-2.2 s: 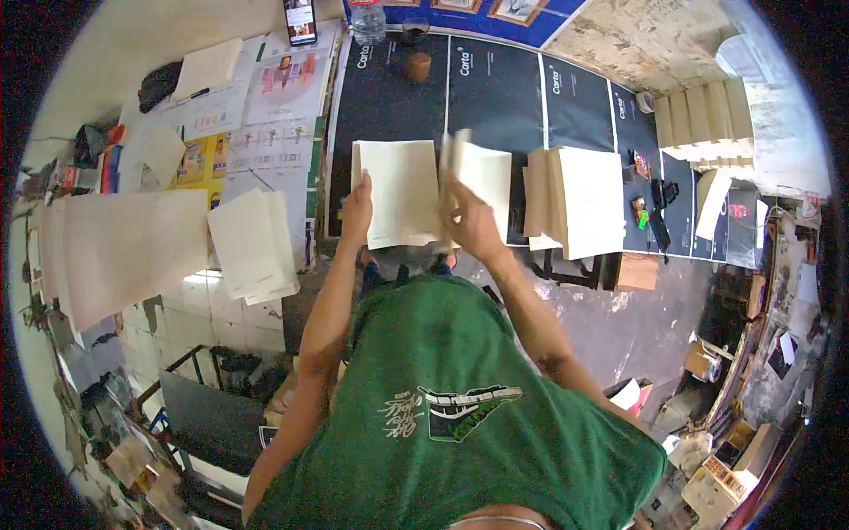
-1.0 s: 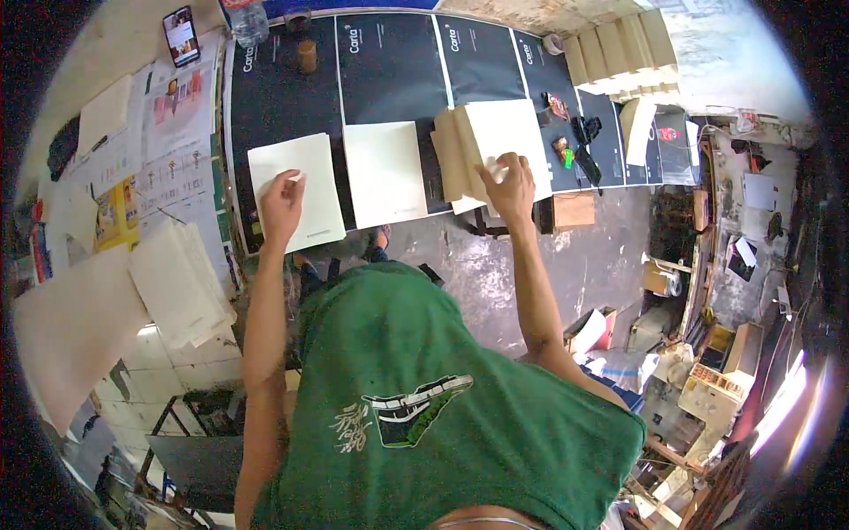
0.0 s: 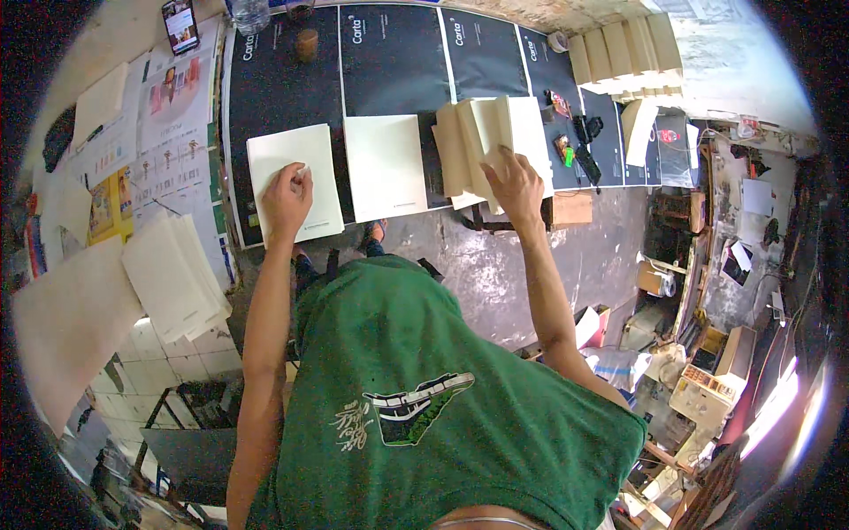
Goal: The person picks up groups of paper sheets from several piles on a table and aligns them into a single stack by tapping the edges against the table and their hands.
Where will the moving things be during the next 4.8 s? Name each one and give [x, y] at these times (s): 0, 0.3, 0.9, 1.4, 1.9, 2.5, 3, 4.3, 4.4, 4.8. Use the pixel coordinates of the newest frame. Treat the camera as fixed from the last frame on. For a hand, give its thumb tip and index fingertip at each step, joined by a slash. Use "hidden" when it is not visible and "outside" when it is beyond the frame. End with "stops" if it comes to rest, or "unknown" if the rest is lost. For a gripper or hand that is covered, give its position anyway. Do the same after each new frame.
bundle of cream paper sheets: [495, 143] [494, 143] [494, 143] [495, 143] [498, 143] [380, 143] [390, 142] [324, 180] [319, 174] [165, 238]
left hand: [306, 174]/[301, 165] [305, 175]/[300, 166] [306, 174]/[300, 165] [305, 173]/[300, 165] [307, 174]/[301, 166] [303, 174]/[289, 163] [276, 202]/[256, 208] [315, 203]/[285, 188] [310, 193]/[276, 186] [162, 264]/[129, 257]
right hand: [486, 166]/[502, 147] [491, 165]/[502, 145] [487, 168]/[501, 142] [487, 168]/[500, 143] [500, 169]/[505, 135] [344, 181]/[367, 157] [379, 168]/[386, 169] [347, 177]/[343, 165] [337, 171]/[335, 159] [408, 179]/[404, 167]

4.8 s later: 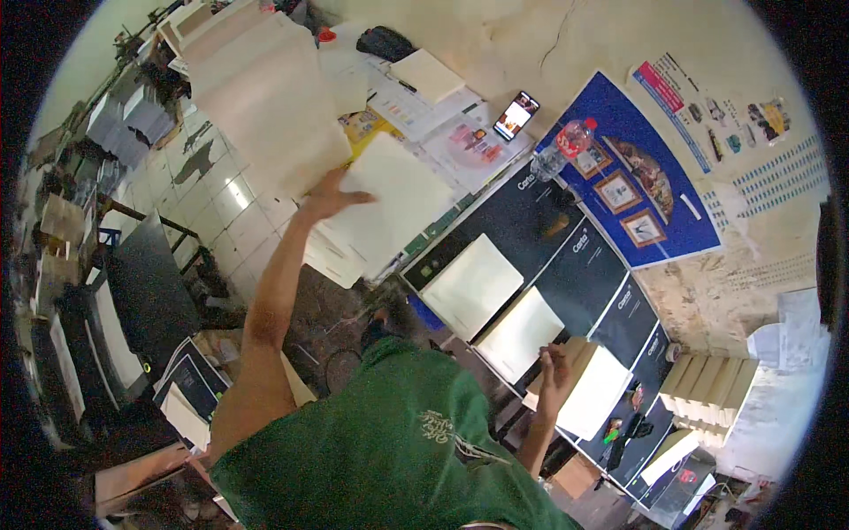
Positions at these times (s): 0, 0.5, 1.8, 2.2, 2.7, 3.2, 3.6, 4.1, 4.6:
bundle of cream paper sheets: [385, 201] [355, 213] stops
bundle of cream paper sheets: hidden [598, 376] [589, 379] [588, 379] [588, 380] [584, 378] [526, 317] [540, 331] [418, 242]
left hand: [368, 208]/[355, 172] [410, 222]/[407, 208] [472, 301]/[474, 294] [471, 300]/[474, 294] [471, 299]/[475, 292] [474, 301]/[476, 294] [460, 278]/[443, 247] [463, 274]/[454, 267] [401, 239]/[394, 220]
right hand: [542, 352]/[544, 345] [575, 377]/[589, 379] [572, 388]/[589, 383] [576, 394]/[596, 380] [574, 388]/[594, 381] [586, 399]/[600, 377] [499, 321]/[519, 322] [522, 336]/[524, 334] [547, 357]/[558, 345]

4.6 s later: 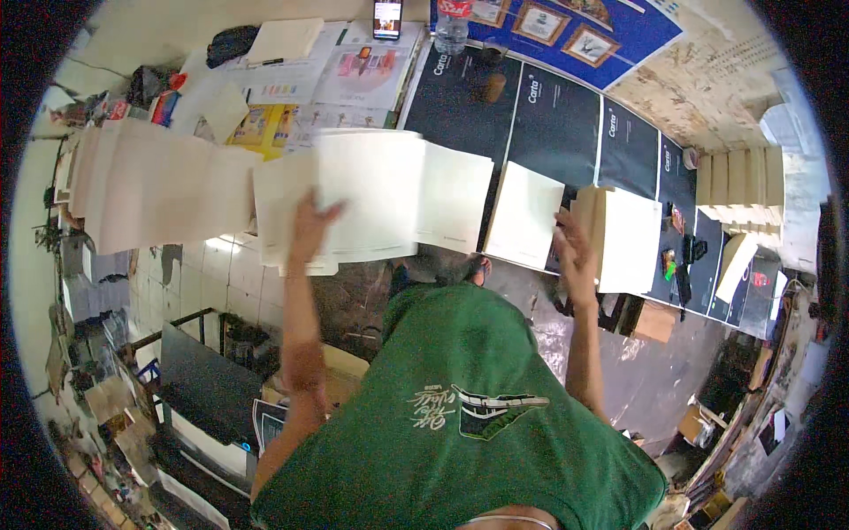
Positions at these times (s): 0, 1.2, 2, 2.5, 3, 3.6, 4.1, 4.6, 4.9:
bundle of cream paper sheets: [367, 195] [296, 213] stops
bundle of cream paper sheets: hidden [616, 228] [618, 228] [618, 229] [630, 231] [613, 230] [511, 225] [512, 226] [520, 213]
left hand: [344, 206]/[330, 193] [451, 206]/[450, 195] [451, 206]/[450, 196] [450, 205]/[451, 195] [452, 203]/[450, 194] [591, 220]/[586, 212] [492, 216]/[486, 208] [495, 202]/[492, 205] [513, 215]/[509, 204]
right hand: [555, 233]/[561, 213] [606, 251]/[617, 238] [608, 250]/[618, 236] [607, 248]/[624, 231] [623, 244]/[632, 226] [633, 234]/[665, 227] [663, 248]/[663, 235] [509, 214]/[510, 193] [544, 240]/[567, 215]

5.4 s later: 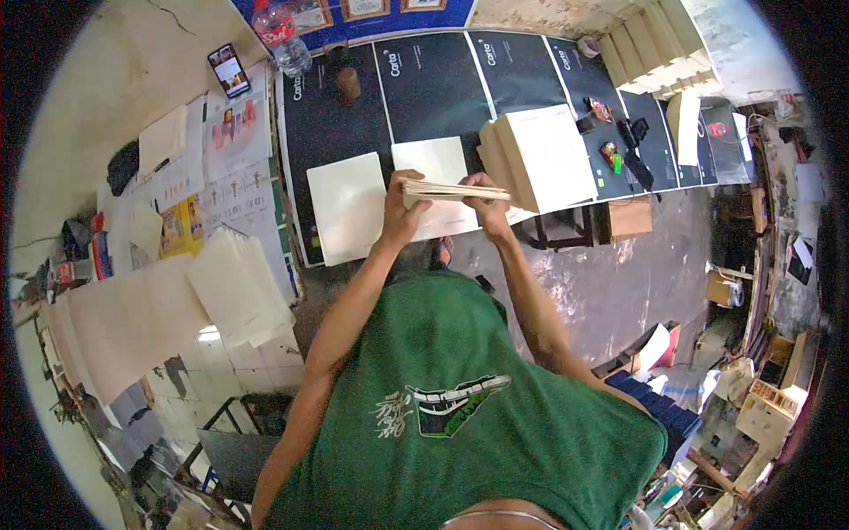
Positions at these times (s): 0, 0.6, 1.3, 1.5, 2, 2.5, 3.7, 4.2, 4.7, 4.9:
bundle of cream paper sheets: [454, 192] [449, 195] [452, 191] [443, 178] [480, 165] [478, 177] [466, 183] [369, 193] [368, 198] [371, 200]
left hand: [425, 200]/[417, 172] [412, 220]/[400, 193] [420, 200]/[407, 176] [416, 189]/[404, 180] [422, 201]/[391, 175] [368, 198]/[352, 195] [334, 184]/[308, 180] [330, 185]/[322, 181] [341, 215]/[320, 196] [359, 212]/[337, 203]
right hand: [465, 197]/[467, 188] [462, 198]/[464, 194] [462, 195]/[463, 186] [461, 182]/[460, 172] [505, 167]/[510, 153] [512, 177]/[515, 163] [495, 180]/[500, 162] [386, 185]/[395, 175] [401, 191]/[399, 172] [402, 194]/[397, 178]

